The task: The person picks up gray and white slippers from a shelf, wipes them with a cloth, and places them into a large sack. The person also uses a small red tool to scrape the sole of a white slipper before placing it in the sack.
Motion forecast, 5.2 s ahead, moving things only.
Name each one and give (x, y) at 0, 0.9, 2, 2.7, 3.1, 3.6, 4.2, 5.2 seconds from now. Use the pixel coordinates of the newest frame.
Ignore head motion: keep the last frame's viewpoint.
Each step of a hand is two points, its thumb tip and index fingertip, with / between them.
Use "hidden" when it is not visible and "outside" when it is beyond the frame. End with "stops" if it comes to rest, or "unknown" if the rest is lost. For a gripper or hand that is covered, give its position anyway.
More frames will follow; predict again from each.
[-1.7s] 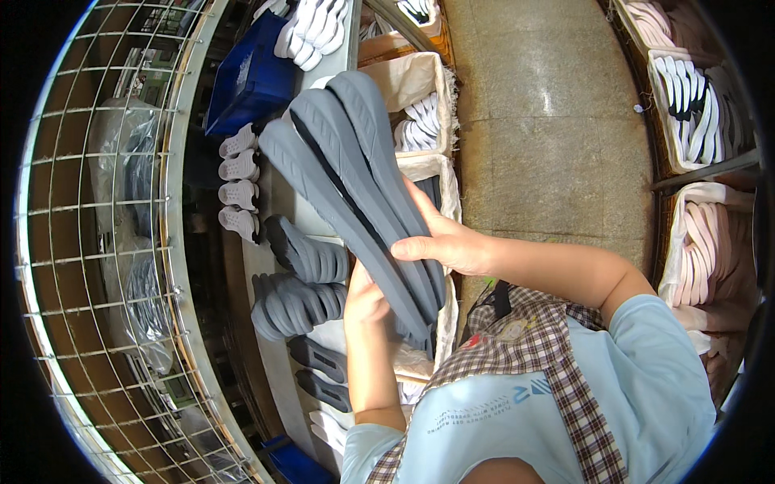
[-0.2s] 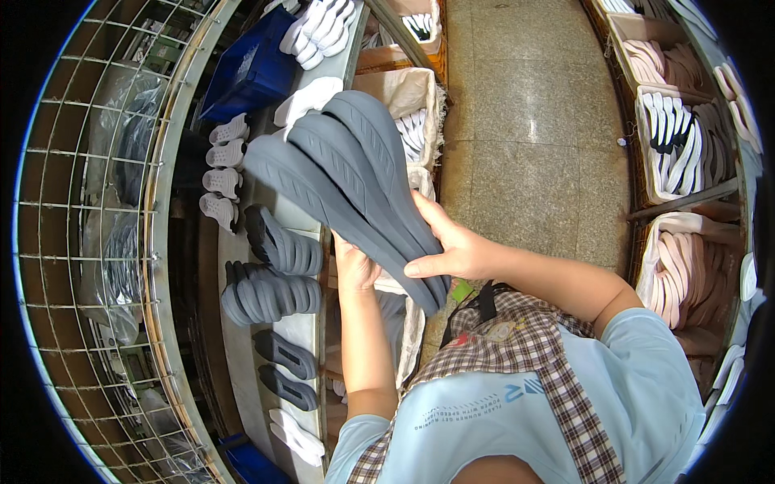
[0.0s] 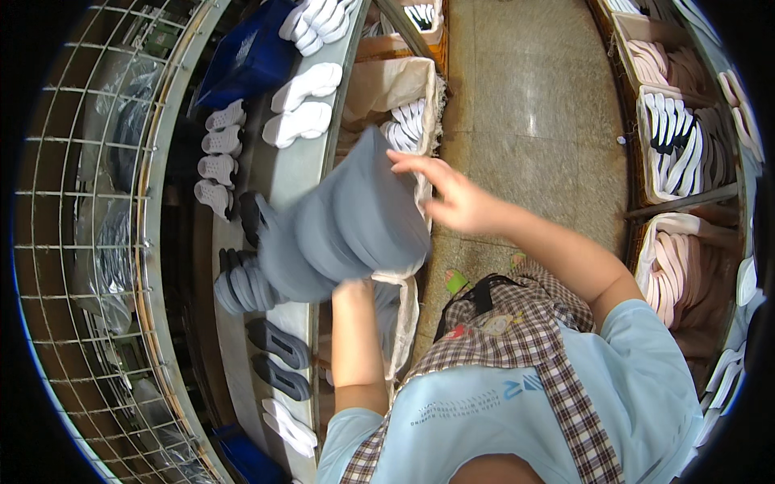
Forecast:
stack of gray slipper soles: (345, 224) (381, 224) (258, 218) (276, 237) (273, 241) (291, 262) (394, 409) outside
stack of gray slipper soles: (246, 286) (246, 286) (246, 286) (252, 288) (246, 290) (253, 326) (379, 452) outside
left hand: (352, 205)/(357, 185) (372, 206)/(395, 194) (236, 316)/(246, 313) (246, 279)/(257, 267) (246, 280)/(258, 269) (262, 317)/(272, 305) (377, 444)/(361, 425) outside
right hand: (422, 213)/(399, 171) (415, 210)/(398, 182) (220, 196)/(236, 206) (234, 211)/(259, 220) (234, 215)/(250, 230) (246, 230)/(271, 240) (380, 404)/(387, 359) outside

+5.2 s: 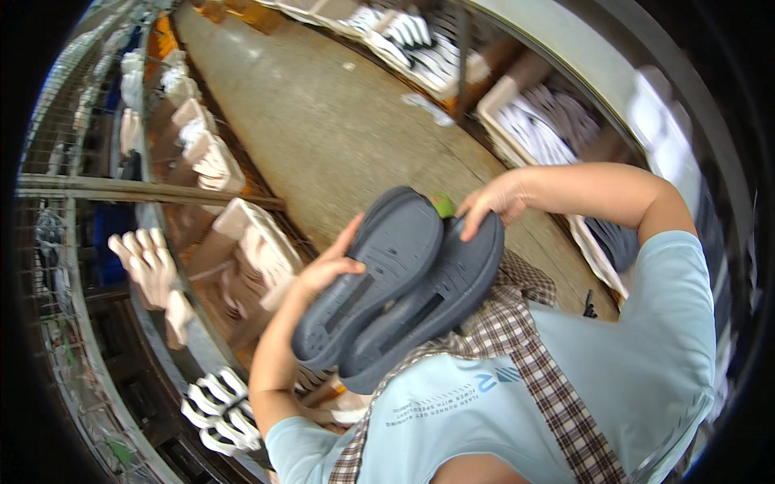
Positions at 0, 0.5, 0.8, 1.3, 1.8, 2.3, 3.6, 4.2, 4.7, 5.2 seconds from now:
stack of gray slipper soles: (434, 309) (304, 156) (261, 56) (211, 37) (184, 62) (175, 52) outside outside outside outside
stack of gray slipper soles: (367, 276) (236, 197) (197, 152) (219, 32) (202, 33) (177, 21) (170, 18) stops
left hand: (364, 271)/(363, 213) (216, 165)/(225, 160) (172, 145)/(185, 138) (209, 32)/(203, 43) (191, 33)/(189, 45) (164, 25)/(167, 24) (159, 22)/(161, 25) stops
right hand: (460, 237)/(456, 240) (328, 102)/(330, 117) (287, 28)/(290, 37) (227, 24)/(237, 23) (188, 46)/(195, 46) (179, 39)/(186, 39) outside outside outside outside

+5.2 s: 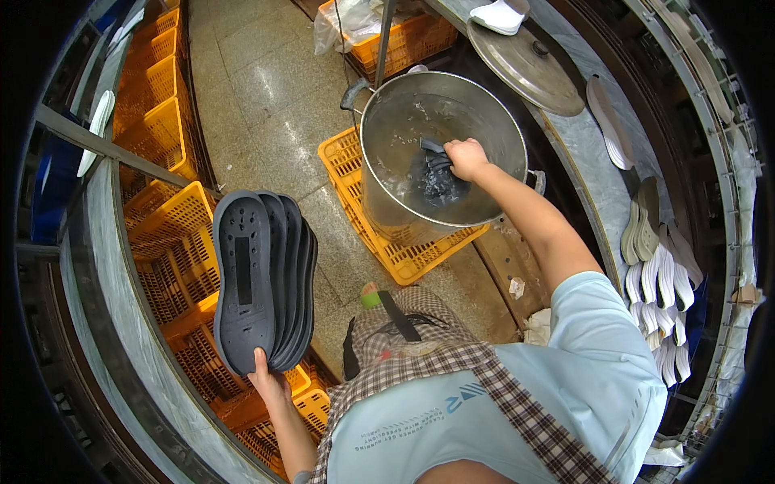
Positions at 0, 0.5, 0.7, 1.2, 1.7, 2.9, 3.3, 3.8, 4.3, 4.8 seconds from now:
stack of gray slipper soles: (438, 173) (493, 162) (512, 157) (553, 176) (572, 232) (457, 403) (459, 408) (458, 416) (472, 452) outside
stack of gray slipper soles: (263, 281) (276, 213) (296, 180) (402, 99) (439, 128) (420, 154) (429, 130) (425, 93) (574, 242) (576, 436)
left hand: (256, 351)/(242, 340) (258, 304)/(260, 282) (262, 272)/(274, 250) (339, 131)/(333, 125) (396, 123)/(391, 103) (389, 131)/(403, 123) (376, 93)/(403, 79) (379, 60)/(392, 33) (536, 225)/(529, 229) (573, 421)/(566, 426)
right hand: (454, 164)/(450, 155) (524, 153)/(518, 142) (551, 166)/(542, 143) (593, 192)/(607, 181) (603, 287)/(599, 288) (456, 436)/(449, 443) (455, 438)/(449, 443) (448, 441)/(442, 442) (442, 470)/(441, 464) outside

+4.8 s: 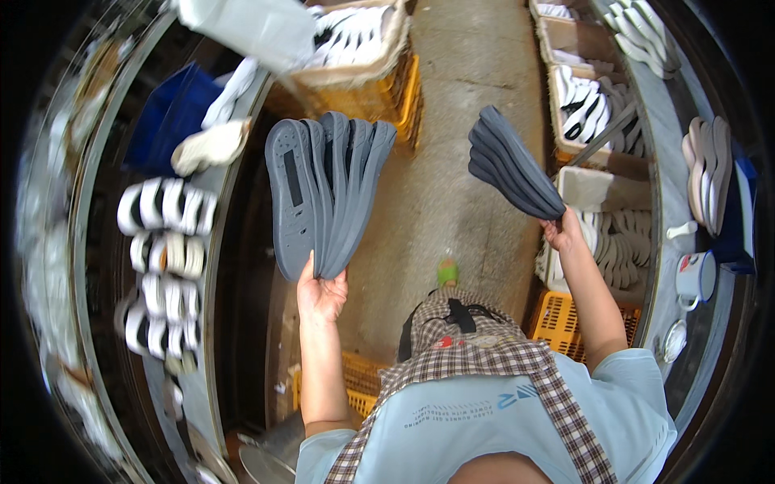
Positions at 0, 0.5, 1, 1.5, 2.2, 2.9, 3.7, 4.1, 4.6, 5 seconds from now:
stack of gray slipper soles: (511, 166) (542, 79) (526, 17) outside outside outside outside outside outside outside
stack of gray slipper soles: (325, 194) (384, 40) outside outside outside outside outside outside outside outside
left hand: (310, 251)/(324, 244) (373, 58)/(384, 56) outside outside outside outside outside outside outside outside
right hand: (553, 200)/(546, 201) (573, 107)/(565, 108) (546, 31)/(544, 34) outside outside outside outside outside outside outside

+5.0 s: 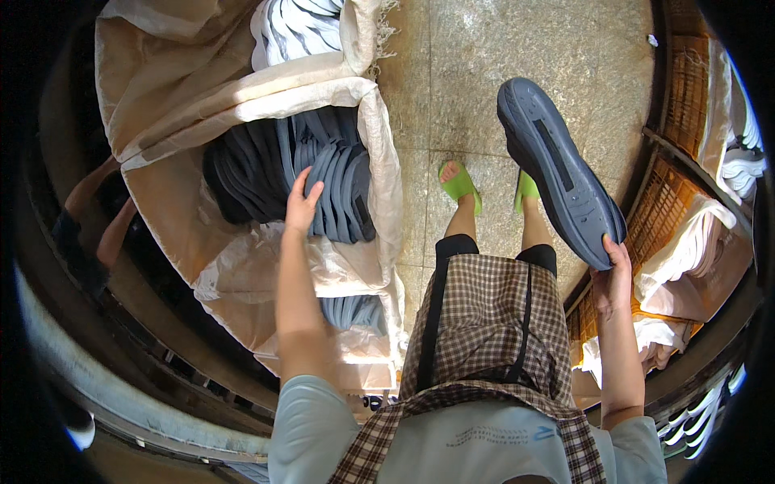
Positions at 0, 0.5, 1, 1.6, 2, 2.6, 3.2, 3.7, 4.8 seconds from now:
stack of gray slipper soles: (561, 172) (520, 133) (343, 194) (245, 194) (315, 159) (305, 186) stops
bunch of white soles with black tread: (32, 251) (32, 251) (32, 251) (32, 251) (32, 251) (32, 251) (32, 251) (36, 284) hidden
left hand: (324, 182)/(310, 167) (336, 186)/(299, 174) (391, 258)/(398, 229) (273, 248)/(247, 240) (318, 205)/(281, 179) (360, 203)/(316, 175) (140, 473)/(120, 455) (57, 290)/(65, 275) (34, 266)/(37, 248)
right hand: (612, 236)/(607, 231) (601, 182)/(596, 173) (421, 254)/(442, 219) (368, 283)/(362, 257) (483, 256)/(486, 252) (533, 235)/(535, 225) (646, 251)/(650, 240) (619, 248)/(623, 232) (644, 226)/(645, 208)

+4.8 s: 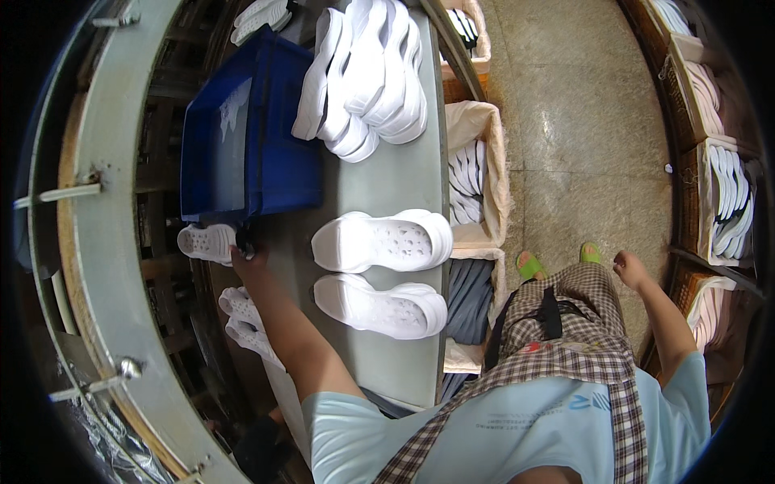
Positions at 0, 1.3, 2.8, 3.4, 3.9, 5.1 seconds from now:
bunch of white soles with black tread: (213, 242) (524, 192) (548, 202) (513, 177) (514, 169) (570, 206)
left hand: (231, 244)/(241, 237) (531, 169)/(525, 159) (552, 184)/(549, 177) (544, 169)/(517, 151) (537, 182)/(514, 163) (571, 226)/(581, 183)
right hand: (616, 267)/(617, 261) (629, 154)/(577, 159) (608, 161)/(582, 186) (635, 175)/(599, 143) (644, 186)/(607, 129) (700, 144)/(650, 129)

